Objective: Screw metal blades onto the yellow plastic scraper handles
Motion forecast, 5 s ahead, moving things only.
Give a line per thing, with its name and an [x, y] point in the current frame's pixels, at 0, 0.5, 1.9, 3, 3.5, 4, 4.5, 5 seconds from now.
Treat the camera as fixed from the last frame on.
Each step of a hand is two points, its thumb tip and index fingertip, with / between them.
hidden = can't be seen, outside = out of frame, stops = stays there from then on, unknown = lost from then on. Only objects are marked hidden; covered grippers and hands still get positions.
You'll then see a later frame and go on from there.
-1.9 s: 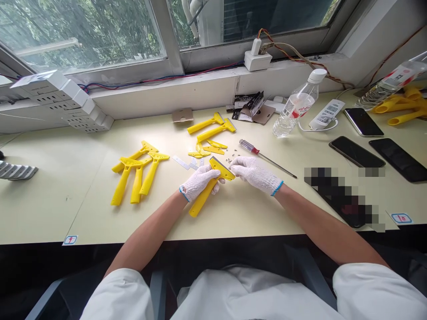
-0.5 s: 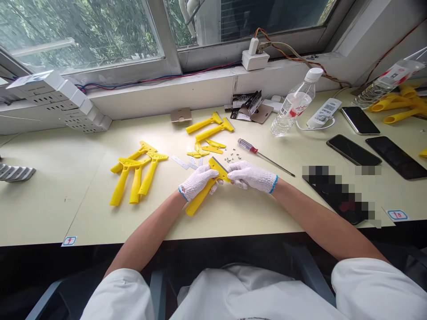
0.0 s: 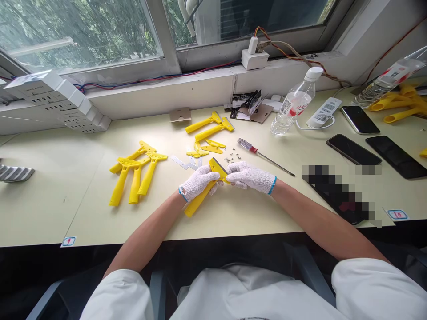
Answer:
yellow plastic scraper with metal blade: [207, 187] [208, 186] [211, 193] [232, 176] stops
left hand: [221, 175]/[223, 180] [222, 176]/[222, 179] [226, 189]/[227, 191] [218, 183]/[229, 168] [217, 182]/[227, 165] [217, 184]/[228, 166] stops
right hand: [227, 180]/[232, 181] [242, 160]/[240, 159] [225, 174]/[224, 167] [233, 158]/[234, 167] [234, 171]/[228, 165] [232, 171]/[229, 165] [233, 173]/[229, 165] [233, 173]/[229, 169]

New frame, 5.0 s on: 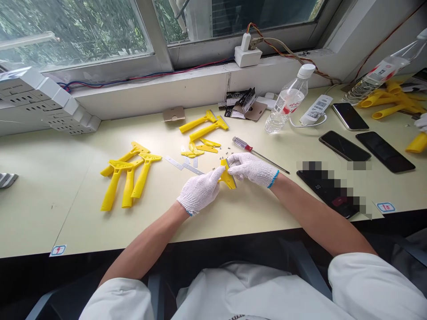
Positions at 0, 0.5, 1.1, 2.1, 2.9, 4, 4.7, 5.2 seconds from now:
yellow plastic scraper with metal blade: [225, 177] [222, 179] [214, 171] [205, 184] [205, 184] [206, 191] stops
small metal screw: hidden hidden hidden hidden [229, 154] [223, 177] [223, 178] [226, 173]
left hand: [214, 182]/[222, 168] [212, 179]/[217, 171] [216, 176]/[218, 171] [216, 169]/[215, 178] [217, 171]/[217, 179] [223, 183]/[215, 193] [225, 184]/[219, 194] [221, 181]/[223, 189]
right hand: [228, 173]/[225, 168] [225, 175]/[229, 172] [225, 170]/[221, 161] [234, 162]/[232, 160] [228, 160]/[230, 158] [224, 177]/[226, 176] [226, 180]/[229, 174] [229, 162]/[231, 161]

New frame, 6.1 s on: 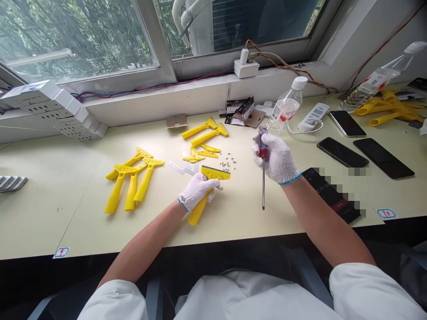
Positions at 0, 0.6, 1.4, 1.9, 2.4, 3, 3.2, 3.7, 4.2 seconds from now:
screwdriver with clear and red handle: [264, 162] [271, 147] [265, 149] [264, 149] [265, 148] [263, 151] [261, 156] [259, 163] [258, 162]
right hand: [263, 136]/[258, 139] [296, 127]/[291, 129] [288, 129]/[282, 133] [286, 127]/[282, 132] [286, 128]/[283, 133] [282, 136]/[280, 133] [282, 147]/[280, 139] [273, 161]/[276, 151] [265, 164]/[275, 149]

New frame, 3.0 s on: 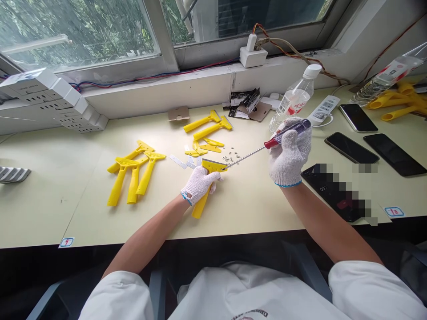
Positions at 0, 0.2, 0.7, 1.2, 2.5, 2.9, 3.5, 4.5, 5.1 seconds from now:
screwdriver with clear and red handle: [270, 145] [268, 150] [265, 157] [263, 156] [263, 157] [264, 157] [262, 159] [258, 160] [257, 153]
small metal screw: [223, 169] [222, 170] [220, 168] [218, 168] [218, 166] [217, 166] [215, 166] [216, 170] [214, 166]
left hand: [220, 177]/[219, 184] [219, 177]/[219, 184] [217, 176]/[218, 182] [216, 175]/[216, 181] [200, 155]/[215, 160] [194, 149]/[212, 156] [191, 149]/[210, 157] [213, 172]/[214, 171] [211, 169]/[211, 171]
right hand: [291, 128]/[288, 125] [291, 140]/[288, 132] [281, 155]/[284, 145] [272, 158]/[283, 142] [264, 161]/[293, 143] [267, 163]/[289, 142] [265, 165]/[296, 147] [270, 166]/[278, 145] [270, 151]/[281, 134]

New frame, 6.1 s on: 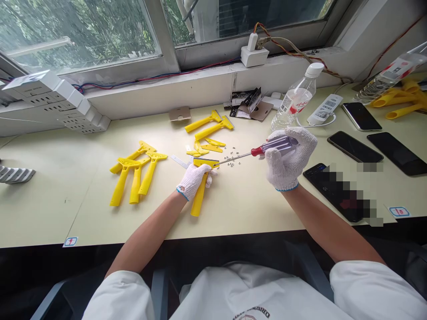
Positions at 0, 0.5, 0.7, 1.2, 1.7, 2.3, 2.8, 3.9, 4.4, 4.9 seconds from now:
right hand: [267, 154]/[286, 134] [261, 159]/[282, 139] [260, 157]/[284, 137] [280, 156]/[287, 134] [276, 157]/[282, 133] [274, 154]/[283, 130] [267, 153]/[280, 136] [261, 156]/[282, 131] [276, 157]/[291, 128] [276, 159]/[293, 128]

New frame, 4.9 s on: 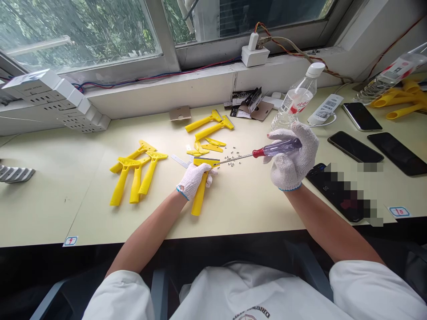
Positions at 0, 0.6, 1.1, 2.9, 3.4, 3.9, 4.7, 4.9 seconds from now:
right hand: [276, 158]/[294, 127] [277, 161]/[294, 128] [269, 161]/[294, 134] [279, 161]/[291, 129] [279, 165]/[289, 135] [273, 162]/[290, 135] [273, 161]/[289, 134] [264, 164]/[285, 140]

